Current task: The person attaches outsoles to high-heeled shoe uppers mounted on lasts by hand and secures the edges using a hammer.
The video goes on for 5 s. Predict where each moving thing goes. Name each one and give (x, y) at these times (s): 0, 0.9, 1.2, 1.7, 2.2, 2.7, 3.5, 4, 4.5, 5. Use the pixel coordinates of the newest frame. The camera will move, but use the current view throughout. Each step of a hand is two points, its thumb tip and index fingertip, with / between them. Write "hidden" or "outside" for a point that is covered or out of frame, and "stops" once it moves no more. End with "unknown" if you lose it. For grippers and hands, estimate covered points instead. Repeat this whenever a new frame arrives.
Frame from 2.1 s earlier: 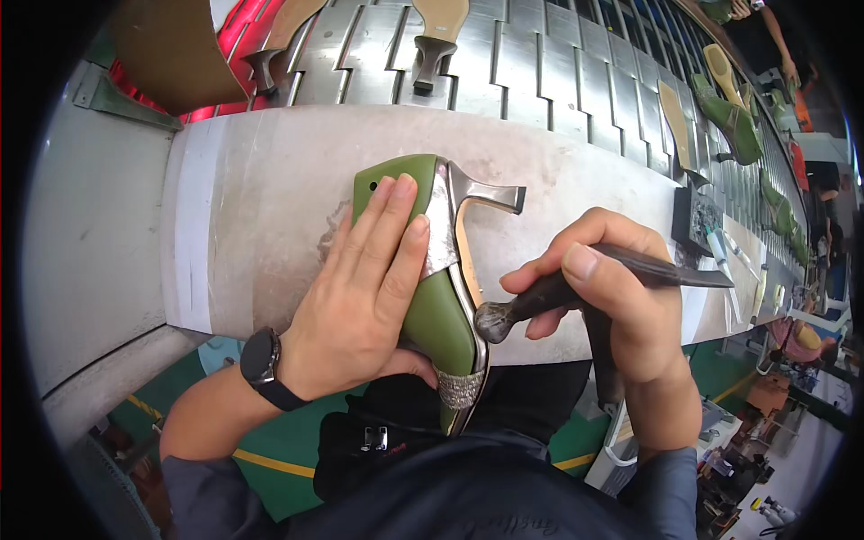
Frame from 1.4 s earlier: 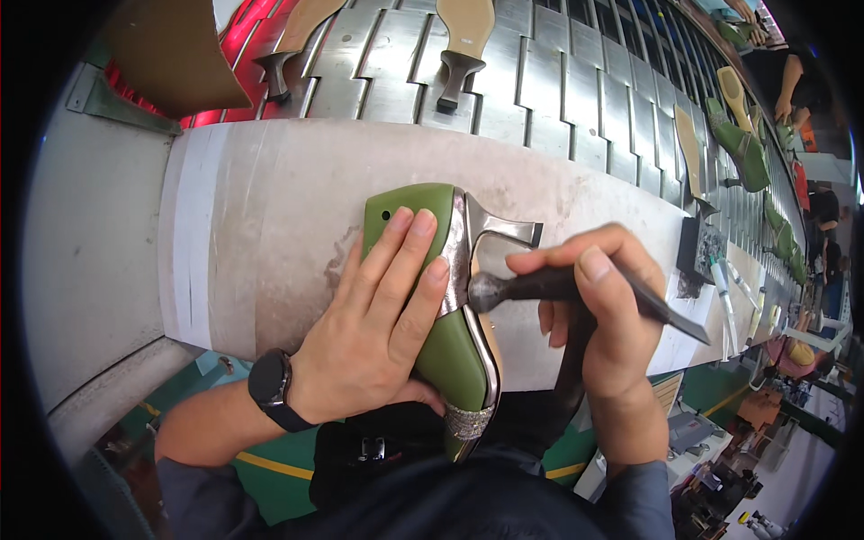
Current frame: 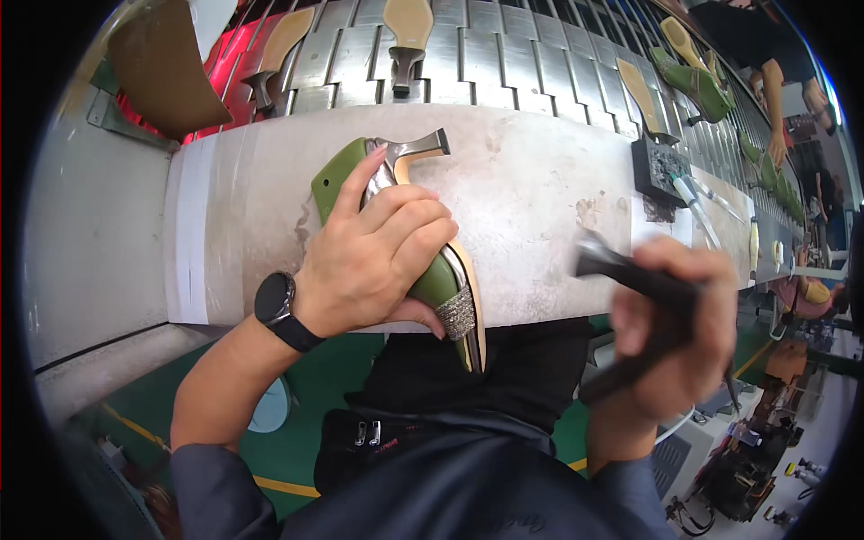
high-heeled shoe on green last: (412, 250) (333, 127) outside (538, 36) stops
black cobbler's hammer: (655, 304) (540, 218) stops
tan outsole with heel: (643, 99) (643, 99) (643, 99) (637, 93) (692, 41) (507, 95) (415, 66) (473, 59) (478, 57) (474, 64)
strappy shoe upper on green last: hidden outside outside outside outside outside outside outside outside (304, 14)
left hand: (446, 321)/(449, 224) (259, 111)/(363, 69) (482, 155)/(487, 138) (457, 186)/(478, 200) (490, 216)/(501, 208) (445, 207)/(450, 197) (420, 165)/(426, 168) outside outside (290, 108)/(249, 50)
right hand: (725, 285)/(671, 257) (481, 271)/(490, 172) (531, 12)/(543, 5) (629, 94)/(646, 91) (699, 67)/(689, 83) (498, 152)/(474, 146) (459, 159)/(447, 128) (453, 101)/(443, 87) (457, 117)/(450, 99) (444, 103)/(433, 88)

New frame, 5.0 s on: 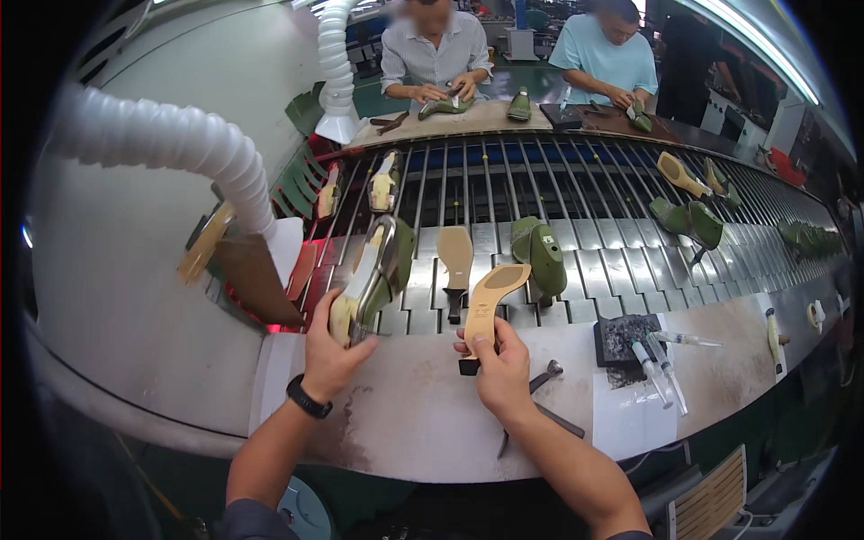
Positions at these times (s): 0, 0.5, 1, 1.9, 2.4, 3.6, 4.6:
tan outsole with heel: (486, 308) (428, 385) stops
strappy shoe upper on green last: (377, 277) (320, 405) outside (408, 537) (408, 538) (399, 529) (379, 505)
left hand: (375, 333)/(342, 284) (309, 454)/(316, 405) outside (419, 521)/(435, 482) (421, 517)/(444, 486) (373, 497)/(423, 489) (363, 511)/(385, 441)
right hand: (473, 333)/(467, 320) (446, 456)/(466, 406) outside/(427, 512) (435, 524)/(438, 511) (452, 520)/(461, 508) (448, 510)/(449, 506) outside/(428, 509)

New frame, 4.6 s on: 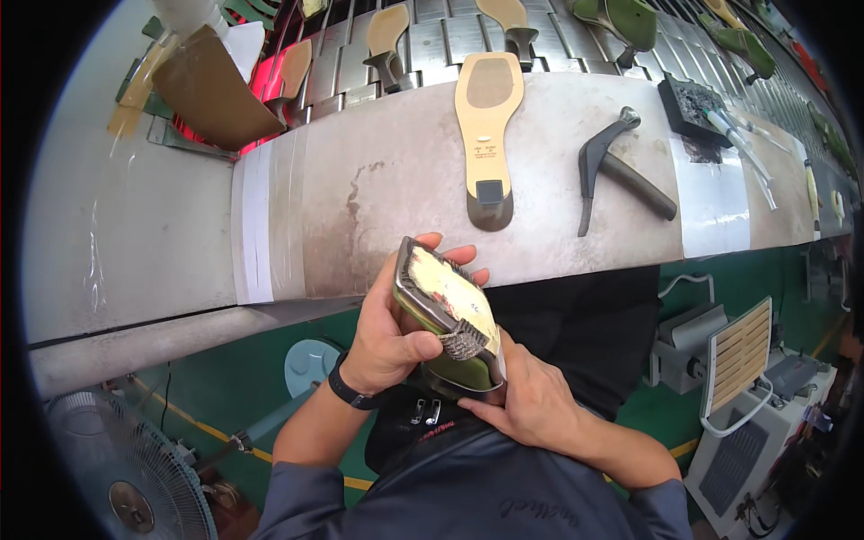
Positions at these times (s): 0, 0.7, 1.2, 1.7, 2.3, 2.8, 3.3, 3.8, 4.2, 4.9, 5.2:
tan outsole with heel: (487, 131) (487, 131) (487, 131) (478, 122) (532, 187) (567, 308) (595, 350) (515, 294) (490, 307) (482, 318) (476, 327)
strappy shoe upper on green last: (448, 321) (434, 324) (281, 220) (270, 189) (270, 204) (394, 173) (447, 191) (390, 218) (367, 218) (351, 233) (338, 242)
left hand: (432, 335)/(435, 226) (432, 341)/(414, 244) (204, 257)/(216, 129) (214, 194)/(226, 108) (204, 154)/(221, 98) (333, 104)/(361, 24) (445, 143)/(466, 11) (400, 128)/(497, 43) (476, 412)/(516, 80) (468, 433)/(515, 101) (429, 388)/(510, 104)
right hand: (467, 403)/(498, 322) (481, 389)/(503, 316) (396, 314)/(375, 211) (459, 166)/(487, 206) (557, 292)/(570, 256) (559, 383)/(562, 358) (538, 394)/(501, 352) (510, 323)/(473, 300) (502, 356)/(458, 326) (498, 370)/(449, 343) (484, 367)/(448, 355)

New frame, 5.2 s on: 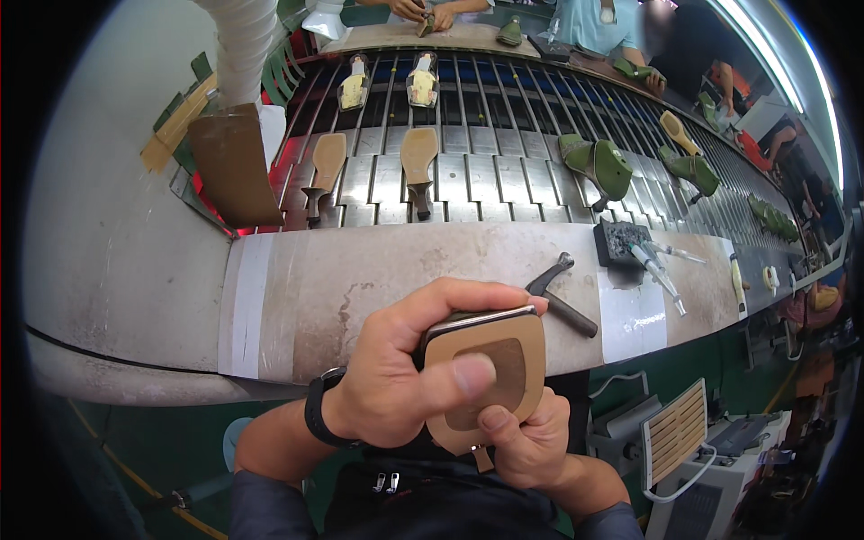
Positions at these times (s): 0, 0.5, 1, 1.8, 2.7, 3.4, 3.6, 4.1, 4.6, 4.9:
tan outsole with heel: (483, 381) (528, 346) (541, 316) (417, 424) (426, 289) (382, 293) (409, 311) (487, 347) (421, 368) (413, 353)
strappy shoe upper on green last: (445, 337) (478, 329) (484, 325) (395, 375) (395, 309) (414, 290) (436, 327) (465, 370) (391, 349) (383, 341)
left hand: (494, 381)/(511, 288) (515, 310)/(536, 234) (495, 217)/(537, 198) (376, 386)/(361, 358) (417, 163)/(439, 148) (374, 176)/(412, 147) (420, 193)/(467, 161) (346, 288)/(402, 282) (361, 247)/(432, 262) (367, 255)/(436, 272)
right hand: (480, 406)/(454, 405) (541, 358)/(493, 353) (556, 299)/(509, 314) (420, 439)/(429, 446) (442, 287)/(428, 328) (406, 332)/(424, 368) (460, 309)/(477, 279) (566, 387)/(546, 359) (436, 334)/(421, 272) (436, 331)/(426, 296)

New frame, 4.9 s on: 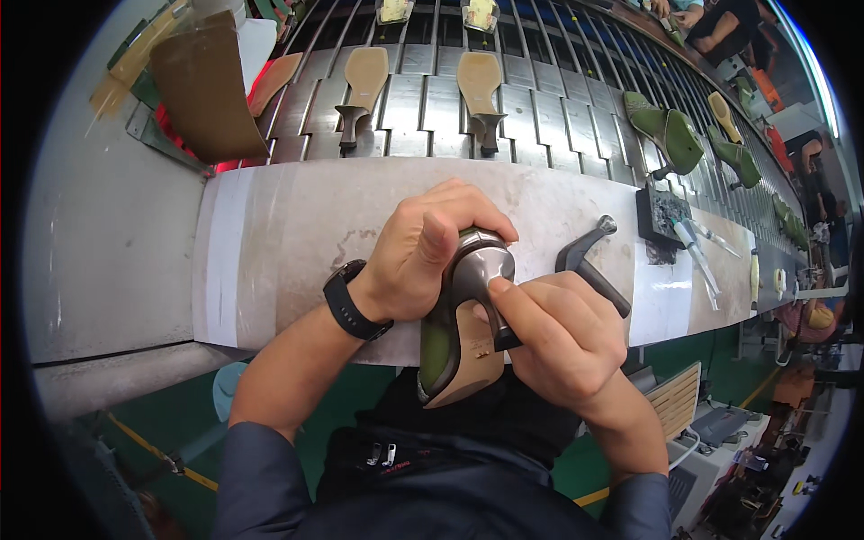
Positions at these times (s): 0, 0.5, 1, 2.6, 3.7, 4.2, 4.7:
tan outsole with heel: (475, 337) (461, 341) (460, 334) (496, 326) (403, 287) (384, 340) (385, 354)
strappy shoe upper on green last: (441, 324) (430, 327) (429, 329) (453, 330) (403, 316) (374, 307) (369, 307)
left hand: (444, 222)/(502, 233) (436, 234)/(494, 240) (452, 186)/(473, 202) (517, 170)/(508, 203) (359, 309)/(309, 237) (389, 371)/(357, 302) (399, 376)/(366, 315)
right hand: (501, 308)/(503, 274) (491, 315)/(485, 274) (529, 230)/(518, 244) (479, 278)/(500, 236) (417, 288)/(444, 231) (403, 350)/(386, 267) (385, 361)/(378, 281)

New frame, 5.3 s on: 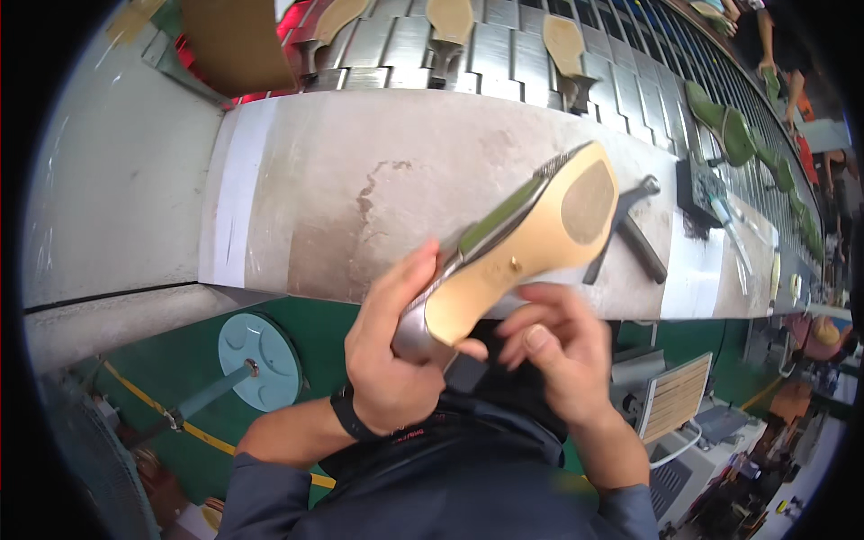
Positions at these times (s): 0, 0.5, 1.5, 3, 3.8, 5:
tan outsole with heel: (527, 250) (528, 372) (537, 376) (483, 276) (521, 242) (530, 219)
strappy shoe upper on green last: (493, 229) (484, 383) (494, 387) (479, 241) (494, 227) (496, 219)
left hand: (490, 350)/(437, 269) (474, 431)/(483, 347) (494, 440)/(488, 356) (440, 286)/(479, 193) (495, 270)/(511, 159) (503, 243)/(511, 167)
right hand: (523, 328)/(529, 282) (504, 438)/(474, 379) (493, 440)/(477, 390) (491, 277)/(504, 201) (620, 231)/(619, 187) (598, 198)/(581, 177)

